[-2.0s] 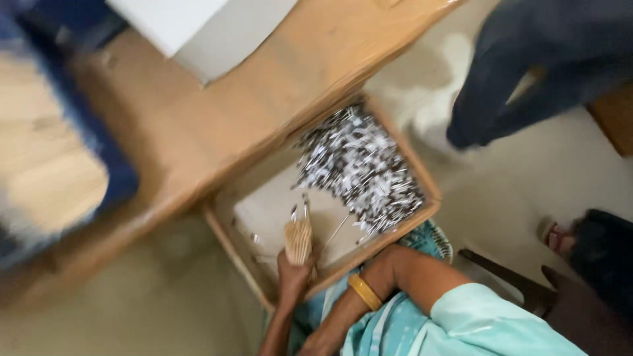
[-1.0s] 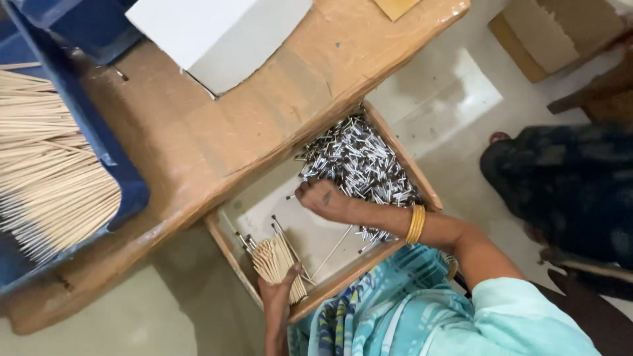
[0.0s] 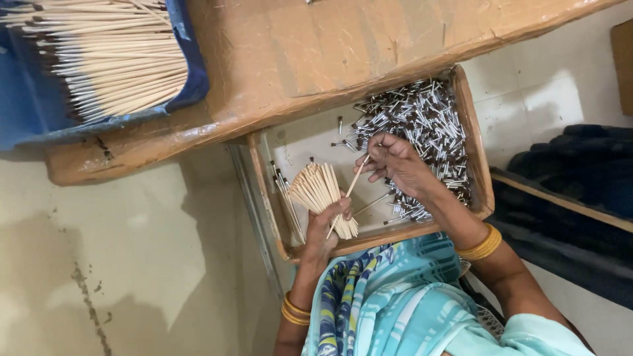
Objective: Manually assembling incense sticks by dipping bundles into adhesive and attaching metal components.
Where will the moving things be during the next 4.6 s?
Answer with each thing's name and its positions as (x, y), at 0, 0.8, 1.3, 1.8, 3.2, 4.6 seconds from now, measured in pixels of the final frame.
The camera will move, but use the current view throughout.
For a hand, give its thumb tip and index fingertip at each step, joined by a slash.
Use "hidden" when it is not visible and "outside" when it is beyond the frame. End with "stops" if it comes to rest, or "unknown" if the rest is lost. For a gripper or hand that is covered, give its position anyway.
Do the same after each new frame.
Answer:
bundle of wooden sticks: (319, 194) (344, 213) (309, 202) (316, 194) (320, 195) (315, 196)
left hand: (344, 201)/(340, 193) (343, 219)/(342, 201) (331, 212)/(325, 204) (342, 200)/(339, 192) (343, 202)/(336, 192) (337, 203)/(336, 195)
right hand: (376, 148)/(371, 150) (358, 167)/(357, 171) (371, 146)/(362, 136) (367, 149)/(363, 151) (364, 148)/(363, 151) (369, 152)/(366, 157)

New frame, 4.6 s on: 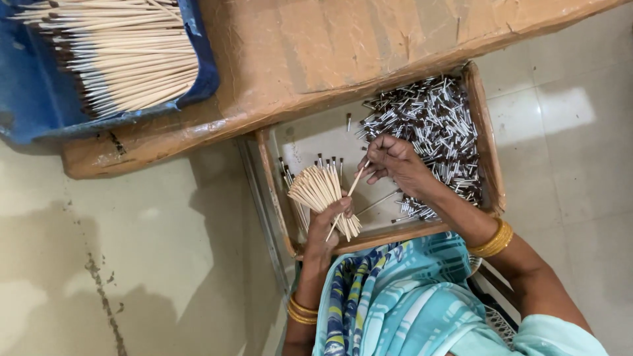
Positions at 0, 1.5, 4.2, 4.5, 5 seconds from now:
bundle of wooden sticks: (320, 194) (327, 208) (327, 215) (340, 197) (342, 196)
thin wooden stick: hidden hidden (347, 217) (367, 206) (370, 203)
left hand: (343, 201)/(342, 193) (351, 219)/(340, 201) (350, 234)/(355, 225) (355, 209)/(361, 205) (363, 209)/(362, 202)
right hand: (375, 149)/(372, 154) (379, 168)/(376, 171) (397, 158)/(399, 156) (401, 159)/(395, 162) (388, 166)/(387, 170)

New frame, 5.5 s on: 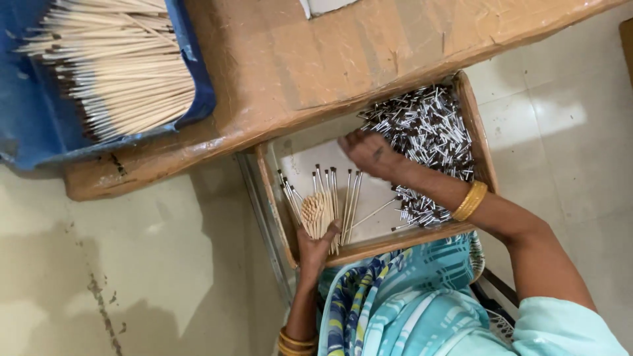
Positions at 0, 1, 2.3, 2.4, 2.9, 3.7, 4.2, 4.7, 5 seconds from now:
bundle of wooden sticks: (318, 214) (332, 216) (323, 199) (324, 201) (319, 211) (317, 202) (329, 206) (316, 213) (319, 202)
thin wooden stick: hidden hidden hidden hidden hidden (339, 207) (352, 210) (354, 204) (354, 204)
left hand: (339, 225)/(333, 217) (347, 219)/(338, 207) (347, 206)/(346, 200) (347, 207)/(346, 201) (342, 218)/(336, 213) (339, 208)/(337, 200) (350, 214)/(347, 206) (337, 220)/(331, 213) (340, 210)/(331, 196)
right hand: (359, 153)/(350, 138) (363, 151)/(357, 147) (368, 157)/(368, 163) (365, 163)/(366, 168) (362, 142)/(356, 133) (358, 149)/(359, 146) (361, 172)/(361, 175) (367, 148)/(358, 135) (362, 147)/(363, 143)

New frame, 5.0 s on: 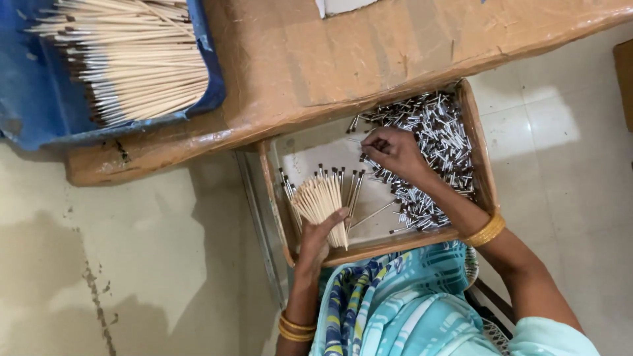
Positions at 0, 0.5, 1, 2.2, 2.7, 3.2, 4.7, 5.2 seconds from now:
bundle of wooden sticks: (320, 203) (324, 199) (344, 217) (341, 215) (313, 212) (328, 215) (324, 204) (330, 209)
thin wooden stick: hidden (348, 205) (351, 192) hidden hidden hidden hidden hidden
left hand: (341, 211)/(332, 197) (345, 209)/(346, 199) (354, 224)/(345, 207) (343, 221)/(341, 208) (333, 219)/(328, 215) (349, 223)/(339, 217) (348, 215)/(349, 207) (354, 215)/(351, 207)
right hand: (366, 150)/(367, 146) (369, 157)/(367, 163) (351, 170)/(353, 175) (354, 165)/(352, 171) (369, 141)/(356, 132) (363, 157)/(366, 150) (369, 175)/(370, 176) (367, 170)/(366, 173)

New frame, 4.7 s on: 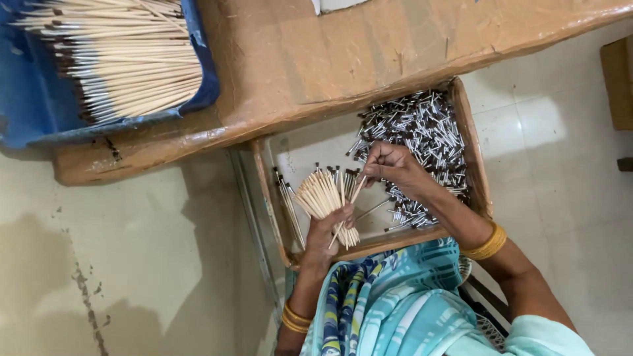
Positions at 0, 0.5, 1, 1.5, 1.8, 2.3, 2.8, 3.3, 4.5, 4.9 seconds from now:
bundle of wooden sticks: (323, 199) (329, 204) (334, 219) (326, 210) (327, 210) (314, 208) (307, 207) (310, 201) (328, 201) (317, 210)
metal ferrule with dark bristles: hidden hidden (395, 143) (375, 171) (374, 169) (359, 158) outside stops
left hand: (347, 210)/(348, 203) (353, 210)/(350, 203) (352, 220)/(345, 209) (353, 215)/(351, 208) (353, 216)/(352, 209) (342, 212)/(339, 205) (329, 208)/(323, 200) (332, 201)/(327, 193) (350, 206)/(348, 199) (338, 216)/(333, 208)
right hand: (368, 169)/(370, 171) (366, 165)/(366, 168) (398, 130)/(398, 135) (379, 155)/(376, 165) (378, 154)/(373, 163) (364, 143)/(362, 146) (285, 10)/(284, 3) (363, 151)/(356, 144) (363, 168)/(362, 172) (362, 136)/(356, 124)

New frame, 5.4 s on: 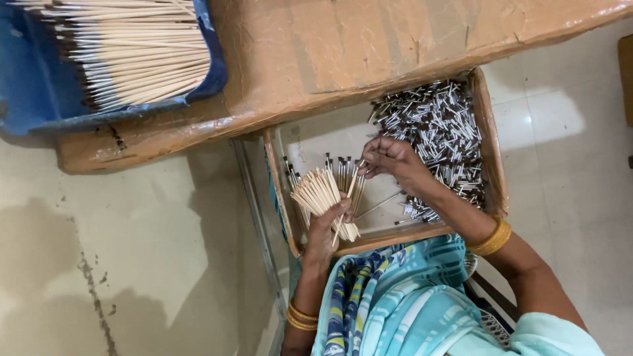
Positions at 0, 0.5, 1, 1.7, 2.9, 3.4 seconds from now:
left hand: (344, 205)/(343, 195) (355, 206)/(352, 199) (339, 213)/(335, 207) (352, 206)/(352, 199) (335, 210)/(331, 205) (337, 213)/(333, 207)
right hand: (369, 156)/(366, 154) (371, 167)/(369, 169) (380, 125)/(376, 118) (374, 164)/(374, 167) (386, 347)/(363, 315) (376, 337)/(353, 312)

